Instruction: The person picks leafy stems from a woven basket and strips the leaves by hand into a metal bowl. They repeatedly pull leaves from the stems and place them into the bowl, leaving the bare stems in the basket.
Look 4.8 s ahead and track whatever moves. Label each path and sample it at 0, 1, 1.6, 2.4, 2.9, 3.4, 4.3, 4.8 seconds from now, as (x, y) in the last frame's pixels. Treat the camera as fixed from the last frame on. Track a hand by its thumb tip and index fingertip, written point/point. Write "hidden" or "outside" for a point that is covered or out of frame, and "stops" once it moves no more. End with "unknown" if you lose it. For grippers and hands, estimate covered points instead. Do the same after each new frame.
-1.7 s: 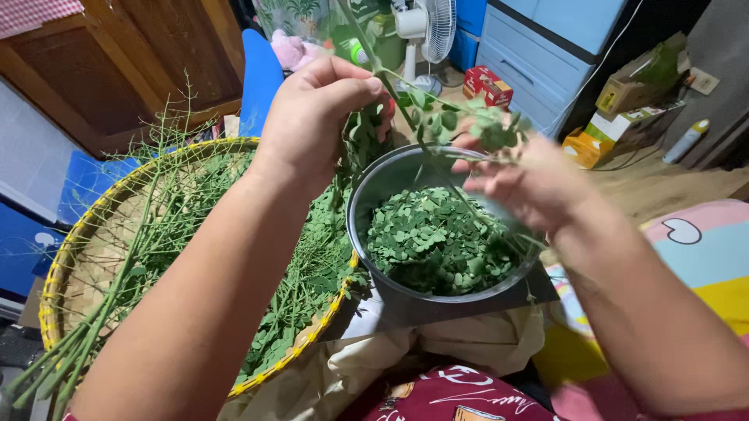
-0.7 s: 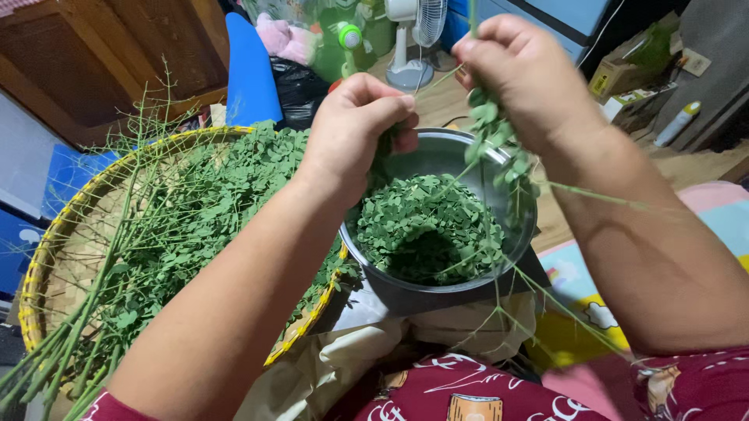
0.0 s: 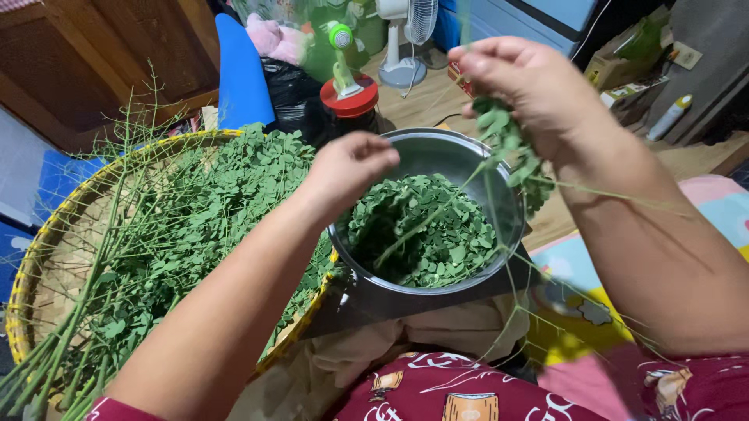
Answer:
long branching moringa stem: (486, 170) (419, 167) (336, 162) (93, 189) (93, 189) hidden hidden hidden
small moringa sprig: hidden hidden hidden hidden hidden (449, 243) (426, 212) (445, 223)
left hand: (396, 149)/(393, 145) (363, 55)/(360, 75) (142, 27)/(152, 38) outside unknown
right hand: (471, 63)/(463, 65) (415, 101)/(427, 97) (459, 109)/(468, 106) (422, 209)/(402, 189) (452, 202)/(441, 191) (447, 252)/(454, 238) (441, 228)/(440, 220) (459, 225)/(458, 217)

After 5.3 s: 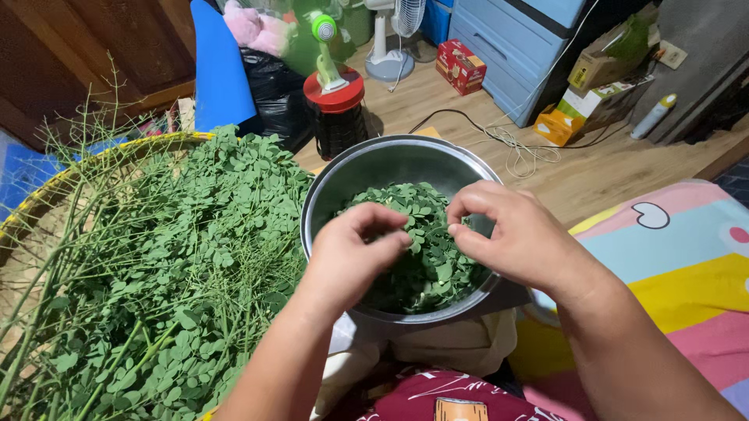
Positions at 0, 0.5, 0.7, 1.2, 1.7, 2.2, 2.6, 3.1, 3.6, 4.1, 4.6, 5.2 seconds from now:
left hand: (407, 236)/(404, 222) (345, 218)/(344, 212) (250, 227)/(244, 217) (331, 231)/(324, 209) (420, 236)/(411, 225) (408, 236)/(397, 218) (419, 237)/(414, 229) (440, 253)/(434, 207) (365, 253)/(338, 181) (353, 252)/(350, 230) (389, 238)/(383, 234) (406, 236)/(402, 228)
right hand: (457, 232)/(454, 220) (444, 236)/(442, 227) (435, 236)/(441, 217) (424, 211)/(431, 209) (428, 229)/(430, 225) (457, 214)/(459, 212) (439, 230)/(441, 224) (417, 250)/(399, 233) (356, 407)/(330, 386) (430, 227)/(433, 214) (430, 237)/(428, 219) (431, 232)/(431, 224)

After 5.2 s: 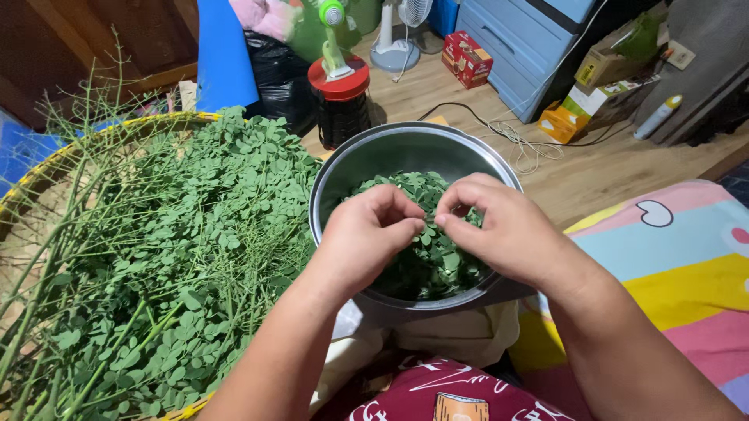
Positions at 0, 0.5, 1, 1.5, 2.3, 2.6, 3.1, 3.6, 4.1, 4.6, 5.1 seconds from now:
left hand: (419, 225)/(415, 218) (426, 227)/(422, 219) (279, 224)/(265, 213) (387, 235)/(388, 200) (417, 225)/(422, 201) (410, 226)/(418, 190) (417, 225)/(420, 191) (430, 226)/(421, 221) (416, 234)/(413, 229) (363, 223)/(357, 221) (315, 230)/(311, 216)
right hand: (444, 222)/(444, 215) (455, 227)/(453, 219) (429, 256)/(436, 229) (439, 232)/(439, 227) (476, 213)/(472, 209) (451, 223)/(444, 209) (438, 227)/(438, 222) (442, 219)/(439, 214) (448, 204)/(442, 206) (447, 218)/(443, 212) (450, 201)/(445, 193)

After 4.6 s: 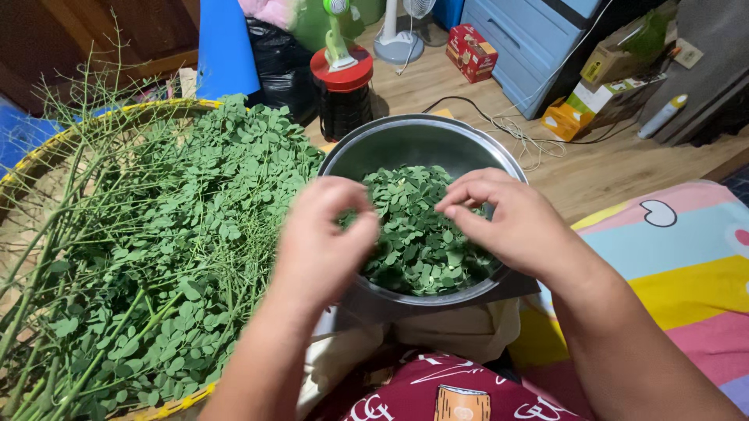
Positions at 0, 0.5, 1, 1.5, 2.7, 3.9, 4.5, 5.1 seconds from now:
left hand: (366, 218)/(359, 215) (317, 224)/(313, 209) (423, 243)/(450, 203) (400, 192)/(421, 164) (433, 216)/(428, 213) (421, 207)/(417, 197) (380, 214)/(379, 208) (303, 228)/(293, 208)
right hand: (451, 215)/(447, 209) (455, 198)/(449, 189) (497, 189)/(482, 180) (506, 189)/(484, 179) (447, 202)/(446, 195) (511, 152)/(503, 153) (428, 208)/(423, 194) (414, 215)/(419, 209)

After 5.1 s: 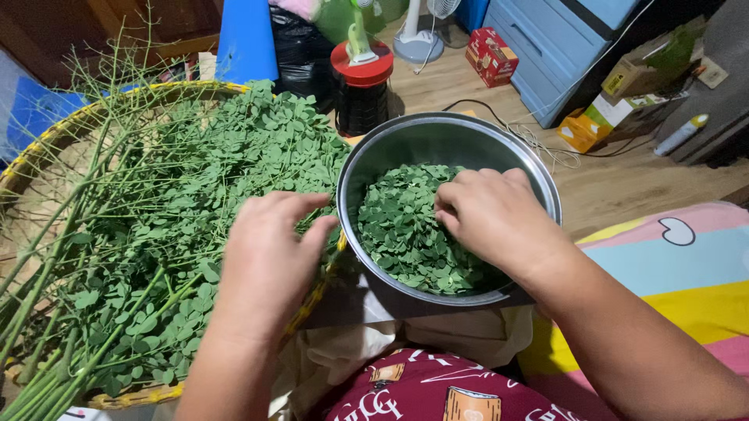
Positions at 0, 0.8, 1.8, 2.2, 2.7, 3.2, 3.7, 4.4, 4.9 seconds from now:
left hand: (333, 222)/(323, 201) (472, 220)/(464, 216) (386, 215)/(384, 205) (315, 222)/(296, 191) (425, 247)/(414, 231) (419, 244)/(423, 235) (423, 233)/(424, 227) (433, 245)/(430, 237) (416, 238)/(412, 235)
right hand: (442, 216)/(447, 211) (500, 220)/(507, 209) (436, 219)/(440, 208) (440, 258)/(444, 244) (451, 245)/(455, 231) (460, 248)/(458, 230) (449, 267)/(450, 247) (450, 265)/(449, 242) (460, 244)/(460, 230)

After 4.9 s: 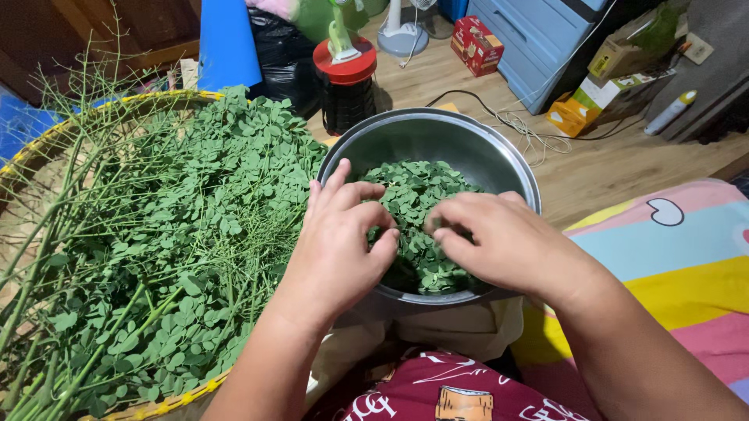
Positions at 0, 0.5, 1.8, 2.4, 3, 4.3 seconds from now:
left hand: (391, 234)/(388, 231) (400, 244)/(396, 237) (363, 241)/(356, 214) (397, 225)/(389, 217) (369, 214)/(364, 208) (361, 220)/(355, 211)
right hand: (436, 237)/(435, 223) (435, 221)/(438, 209) (403, 225)/(406, 214) (413, 231)/(407, 219) (427, 215)/(420, 206) (414, 214)/(413, 209)

